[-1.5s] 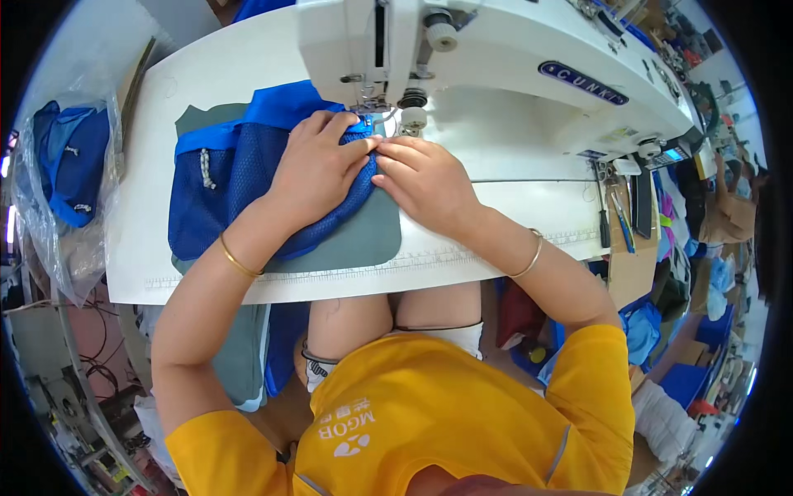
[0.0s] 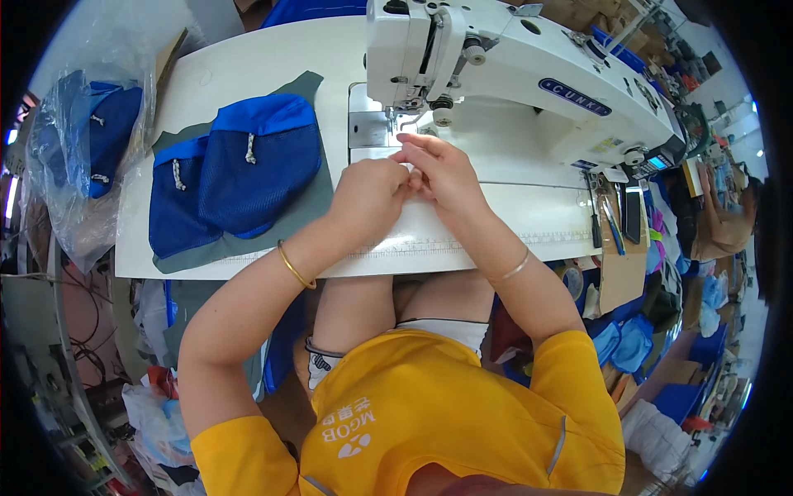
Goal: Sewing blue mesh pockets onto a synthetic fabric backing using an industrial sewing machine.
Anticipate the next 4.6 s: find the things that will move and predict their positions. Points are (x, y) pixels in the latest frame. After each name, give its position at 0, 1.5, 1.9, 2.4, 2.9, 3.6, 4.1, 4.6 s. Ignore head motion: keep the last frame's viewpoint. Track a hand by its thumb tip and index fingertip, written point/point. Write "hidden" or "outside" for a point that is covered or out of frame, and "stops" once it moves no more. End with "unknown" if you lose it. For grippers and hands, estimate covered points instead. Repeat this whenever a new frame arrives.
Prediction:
metal thread snips: (605, 190) (436, 209) (442, 204) (547, 189) (598, 188) hidden hidden hidden
blue sewing thread: hidden (417, 204) (401, 192) (387, 148) (380, 127) (396, 127) stops
left hand: (406, 190)/(396, 192) (403, 206)/(408, 204) (391, 193)/(395, 192) (382, 160)/(380, 158) (374, 126)/(369, 125) (391, 128)/(387, 125) stops
right hand: (404, 150)/(398, 140) (410, 220)/(413, 187) (433, 211)/(459, 204) (537, 175)/(548, 167) (592, 194)/(597, 188) (409, 134)/(414, 134) stops

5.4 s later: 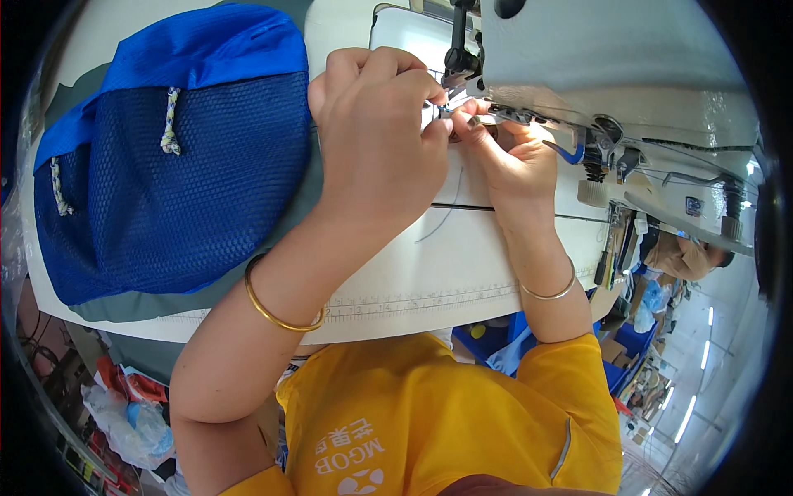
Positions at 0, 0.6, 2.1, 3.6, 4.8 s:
left hand: (436, 116)/(434, 102) (429, 99)/(424, 97) stops

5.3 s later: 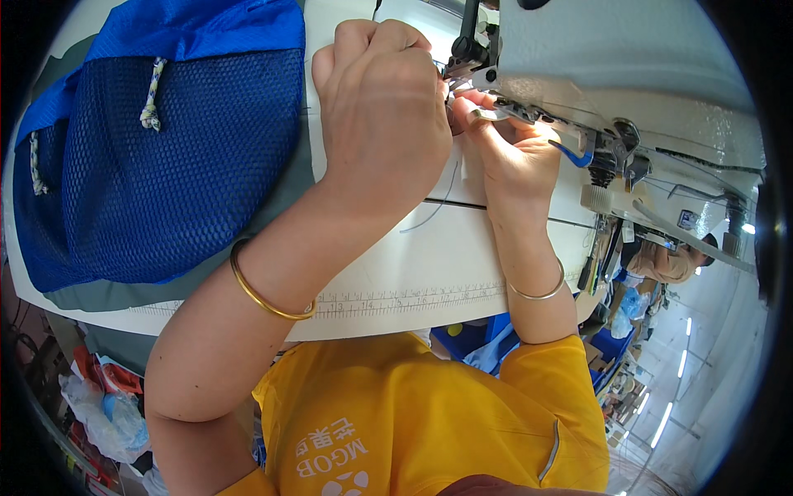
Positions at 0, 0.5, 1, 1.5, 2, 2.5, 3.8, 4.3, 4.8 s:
metal thread snips: hidden hidden hidden hidden hidden hidden (602, 249) (585, 258) (556, 295)
blue sewing thread: (447, 86) (448, 85) (449, 84) (449, 85) (450, 86) (445, 85) (459, 184) (504, 261) (513, 245)
left hand: (431, 89)/(423, 88) (432, 86)/(428, 81) (433, 85)/(429, 81) (434, 84)/(430, 80) (430, 86)/(425, 82) (429, 87)/(427, 90) (466, 272)/(476, 279) (494, 261)/(490, 262) (499, 259)/(495, 256)
right hand: (462, 108)/(452, 96) (463, 108)/(457, 96) (462, 107)/(459, 92) (460, 105)/(460, 93) (459, 108)/(458, 100) (494, 124)/(497, 121) (600, 252)/(606, 247) (563, 265)/(555, 258) (496, 275)/(487, 273)

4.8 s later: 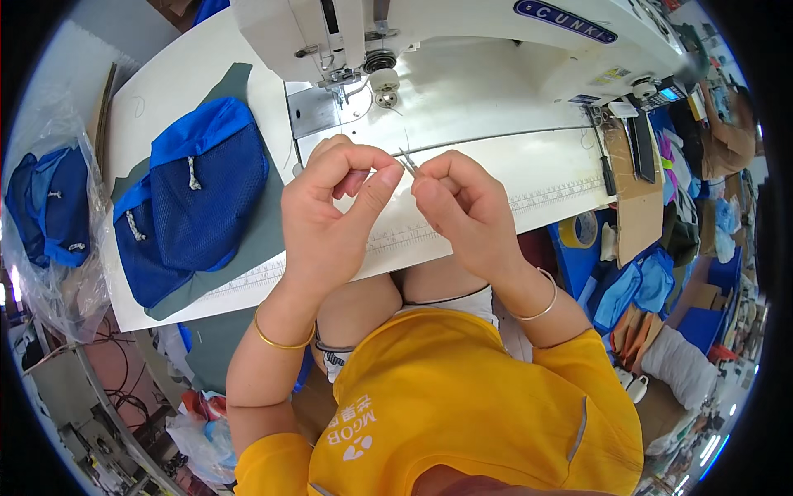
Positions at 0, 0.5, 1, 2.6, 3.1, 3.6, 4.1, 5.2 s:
metal thread snips: (411, 166) (614, 133) (603, 122) stops
blue sewing thread: (401, 159) (334, 114) (338, 98) (348, 91) stops
left hand: (395, 174)/(390, 173) (324, 116)/(322, 115) (329, 103)/(327, 103) (341, 97)/(339, 101) (340, 97)/(338, 100) (339, 97)/(336, 101) (340, 96)/(337, 99) (341, 104)/(342, 107)
right hand: (411, 190)/(419, 196) (614, 144)/(625, 141) (521, 120)/(518, 107) (370, 99)/(367, 93) (366, 99)/(363, 95) (372, 101)/(367, 97) (375, 101)/(368, 97) (363, 101)/(364, 100)

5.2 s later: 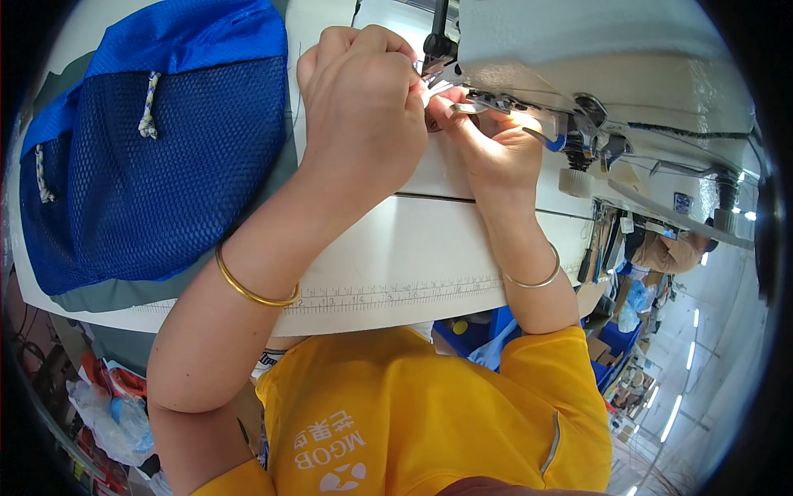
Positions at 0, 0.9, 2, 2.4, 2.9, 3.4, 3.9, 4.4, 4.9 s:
blue mesh pocket with cord pull: (176, 139) (176, 139) (176, 139) (176, 139) (176, 139) (176, 139) (267, 306) (312, 320) (322, 290)
grey fabric backing with sewn-on pocket: (156, 167) (156, 167) (156, 167) (156, 167) (156, 167) (147, 173) (235, 269) (294, 234) (314, 239)
left hand: (407, 90)/(406, 95) (413, 84)/(411, 91) (415, 83)/(409, 81) (406, 87)/(407, 86) outside/(526, 471) (224, 27)/outside (264, 241)/(257, 201) (360, 262)/(376, 236) (349, 215)/(357, 180)
right hand: (435, 102)/(432, 99) (447, 107)/(439, 95) (444, 103)/(438, 90) (466, 112)/(464, 108) (550, 142)/(545, 140) (295, 287)/(284, 242) (363, 321)/(366, 280) (424, 286)/(434, 248) (431, 183)/(443, 149)

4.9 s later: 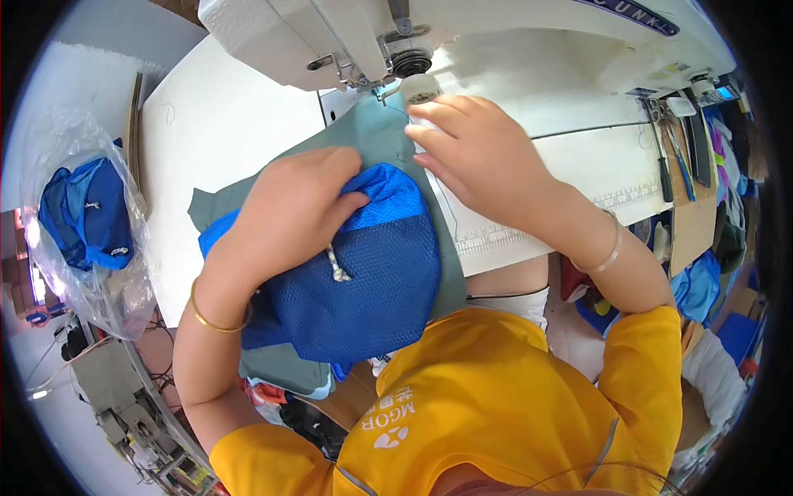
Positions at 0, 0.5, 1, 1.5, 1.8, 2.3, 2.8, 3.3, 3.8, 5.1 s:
blue mesh pocket with cord pull: (359, 263) (384, 266) (408, 308) (421, 325) (423, 353) (420, 362) (406, 346) (407, 351) (402, 341) (340, 243)
grey fabric backing with sewn-on pocket: (328, 223) (338, 254) stops
left hand: (360, 203)/(351, 178) (330, 214)/(334, 175) (361, 279)/(366, 223) (374, 327)/(381, 297) (398, 361)/(397, 301) (411, 360)/(419, 337) (397, 341)/(400, 309) (381, 362)/(388, 332) (377, 337)/(383, 313) (360, 143)/(358, 140)
right hand: (418, 157)/(414, 127) (543, 405)/(529, 359) (485, 301)/(504, 228) (502, 401)/(509, 399) (516, 410)/(553, 381) (447, 368)/(443, 337) (440, 358)/(449, 335) (444, 361)/(452, 343) (423, 355)/(434, 334) (384, 198)/(393, 180)

